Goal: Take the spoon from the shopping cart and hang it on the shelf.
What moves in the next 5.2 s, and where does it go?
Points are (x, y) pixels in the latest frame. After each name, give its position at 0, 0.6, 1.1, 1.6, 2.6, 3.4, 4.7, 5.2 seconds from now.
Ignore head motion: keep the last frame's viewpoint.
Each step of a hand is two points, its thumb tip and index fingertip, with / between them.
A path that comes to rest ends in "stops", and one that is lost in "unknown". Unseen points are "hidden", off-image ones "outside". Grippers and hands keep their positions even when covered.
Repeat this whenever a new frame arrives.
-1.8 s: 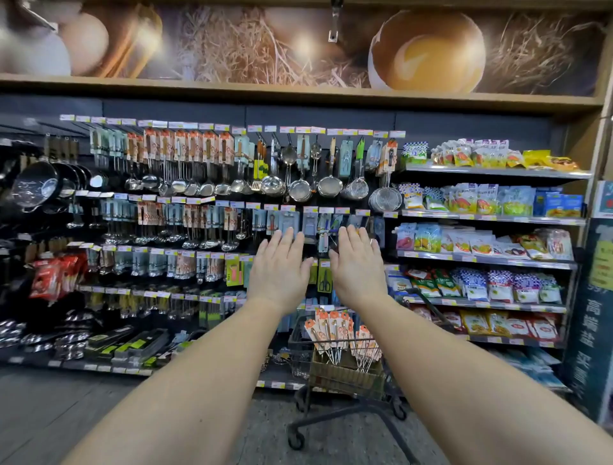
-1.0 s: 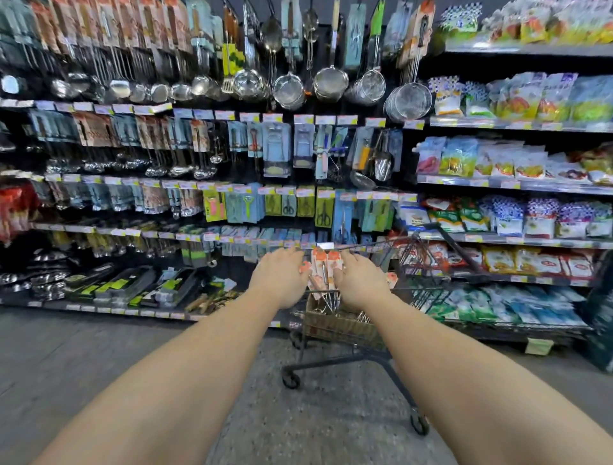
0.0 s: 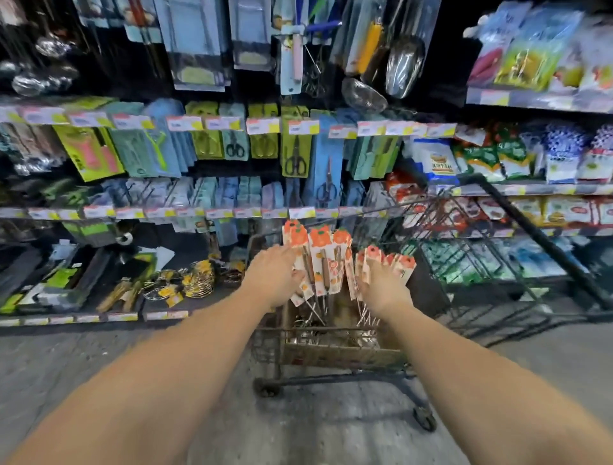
wood-handled steel spatula on orange-print card: hidden (326, 287) (326, 287) (331, 295) (321, 268) (308, 258) outside outside
wood-handled steel spatula on orange-print card: hidden hidden hidden hidden hidden (329, 292) outside outside
left hand: (305, 267)/(297, 246) (314, 271)/(305, 256) (312, 303)/(303, 290) (316, 304)/(307, 290) (312, 297)/(312, 299) (301, 292)/(300, 292) outside outside
right hand: (359, 278)/(368, 256) (347, 279)/(348, 268) (330, 308)/(330, 301) (332, 311)/(331, 315) (325, 289)/(324, 286) (328, 315)/(330, 315) outside outside

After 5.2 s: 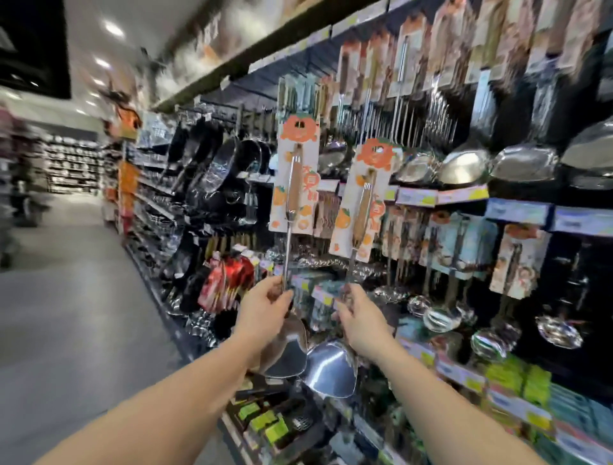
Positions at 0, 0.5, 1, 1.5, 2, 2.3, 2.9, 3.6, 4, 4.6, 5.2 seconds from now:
wood-handled steel spatula on orange-print card: (288, 244) (261, 191) (255, 168) (273, 147) (279, 132) (283, 131) (282, 133) (287, 136) (291, 134) (306, 124) (315, 128)
wood-handled steel spatula on orange-print card: (351, 267) (296, 197) (271, 175) (283, 147) (292, 131) (298, 124) (308, 127) (295, 130) (295, 130) hidden hidden
left hand: (290, 290)/(286, 279) (265, 217)/(263, 209) (257, 185)/(257, 178) (278, 162)/(277, 151) (285, 143)/(284, 133) (289, 142)/(288, 131) (289, 144)/(287, 132) (295, 149)/(293, 138) (296, 147)/(295, 137) (295, 150)/(293, 142) (295, 151)/(293, 143)
right hand: (337, 301)/(342, 285) (292, 220)/(297, 209) (275, 190)/(284, 179) (293, 157)/(298, 144) (302, 139)/(308, 122) (309, 130)/(314, 113) (318, 131)/(322, 119) (290, 137)/(299, 131) (297, 140)/(300, 123) (311, 130)/(315, 116) (319, 130)/(324, 117)

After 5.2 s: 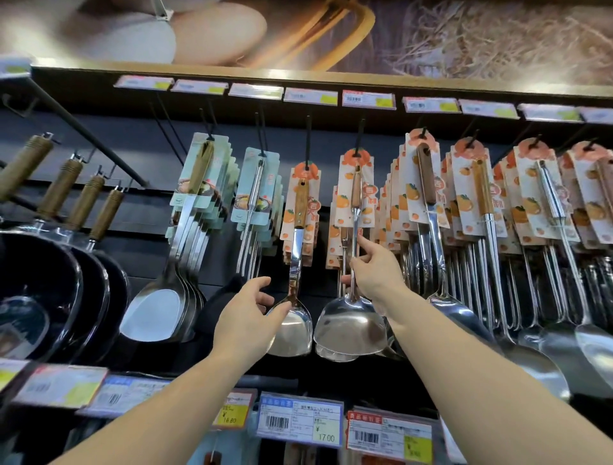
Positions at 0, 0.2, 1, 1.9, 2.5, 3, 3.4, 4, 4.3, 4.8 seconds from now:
left hand: (289, 299)/(270, 274) (289, 296)/(270, 270) (398, 332)/(374, 304) unknown
right hand: (355, 258)/(358, 233) (357, 267)/(357, 244) (429, 332)/(428, 332) unknown

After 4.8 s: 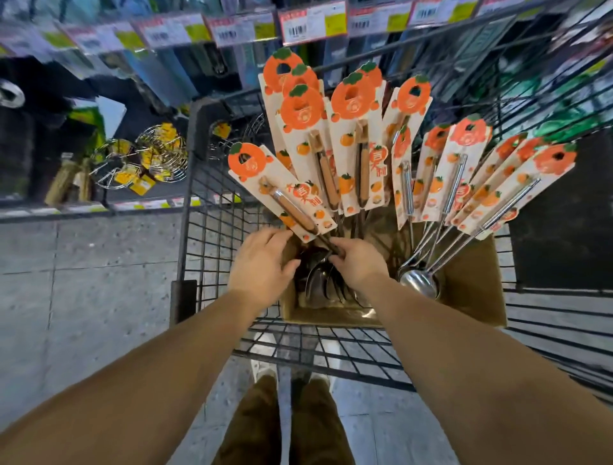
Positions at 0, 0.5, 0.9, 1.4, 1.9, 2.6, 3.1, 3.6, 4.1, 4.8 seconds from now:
wood-handled steel spatula on orange-print card: (308, 228) (312, 244) (312, 212) (309, 155) (291, 153) (293, 64) hidden hidden hidden hidden
wood-handled steel spatula on orange-print card: (362, 197) (362, 197) (362, 197) (362, 197) (362, 197) (384, 144) hidden hidden hidden hidden
left hand: (296, 256)/(290, 226) (296, 263)/(288, 243) (293, 273)/(283, 254) (318, 231)/(309, 229) (290, 218)/(290, 224) (297, 191)/(295, 201) unknown
right hand: (332, 254)/(326, 239) (334, 259)/(334, 260) (322, 227)/(317, 219) (307, 189)/(307, 185) (367, 242)/(369, 233) (364, 217)/(368, 216) unknown

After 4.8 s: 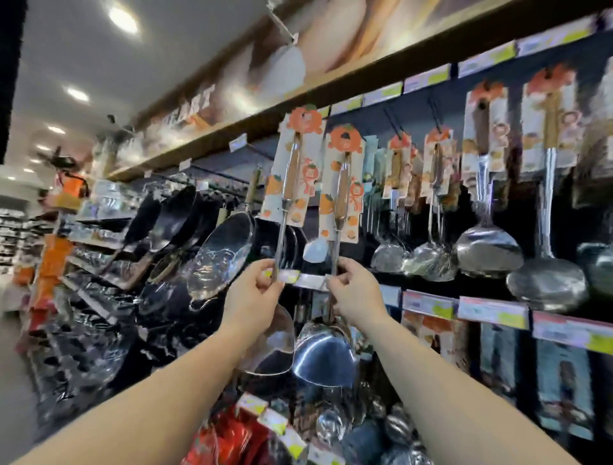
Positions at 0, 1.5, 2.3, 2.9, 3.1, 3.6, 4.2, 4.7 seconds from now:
wood-handled steel spatula on orange-print card: (282, 235) (348, 202) (364, 207) (390, 195) (407, 193) (406, 193) (411, 204) (400, 203)
wood-handled steel spatula on orange-print card: (337, 251) (418, 187) (398, 203) hidden hidden hidden hidden hidden
left hand: (281, 279)/(275, 260) (352, 221)/(349, 209) (372, 229)/(368, 213) (384, 218)/(376, 206) (374, 221)/(366, 208) (374, 225)/(367, 210) (368, 230)/(361, 214) (412, 235)/(407, 221)
right hand: (329, 275)/(330, 263) (413, 196)/(418, 192) (363, 216)/(375, 205) (390, 204)/(392, 190) (409, 200)/(411, 183) (410, 198)/(412, 187) (412, 206)/(425, 192) (437, 222)/(455, 203)

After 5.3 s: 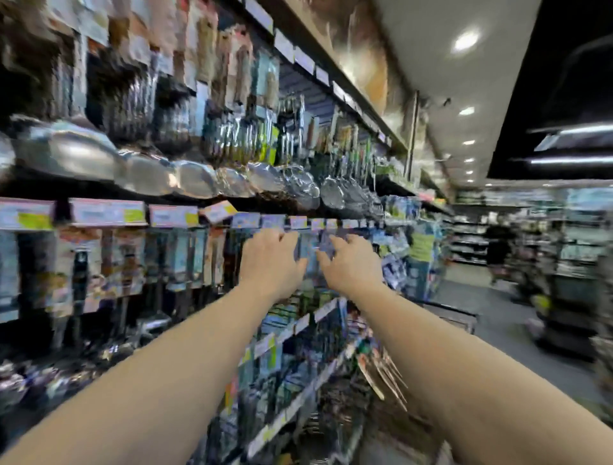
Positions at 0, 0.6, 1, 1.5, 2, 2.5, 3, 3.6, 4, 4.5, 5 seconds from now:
wood-handled steel spatula on orange-print card: hidden hidden hidden hidden (392, 384) (392, 384) (392, 383) (379, 368) (376, 377) (378, 374) (378, 352)
wood-handled steel spatula on orange-print card: hidden hidden hidden hidden (389, 380) (389, 380) (389, 380) (389, 380) (389, 380) (391, 382) (390, 355)
left hand: (309, 253)/(294, 234) (402, 297)/(392, 287) (412, 313)/(404, 304) (408, 336)/(397, 331) (403, 367)/(392, 363) (403, 388)/(391, 388) (407, 394)/(395, 394) (400, 388)/(402, 390) (397, 394)/(397, 395) (399, 392)/(399, 394) (399, 371)/(400, 372)
right hand: (319, 248)/(332, 237) (407, 299)/(414, 293) (415, 315)/(420, 311) (424, 336)/(422, 328) (418, 367)/(412, 365) (409, 390)/(403, 389) (400, 388)/(401, 391) (404, 386)/(403, 388) (406, 402)/(405, 403) (407, 398)/(404, 398) (403, 372)/(402, 372)

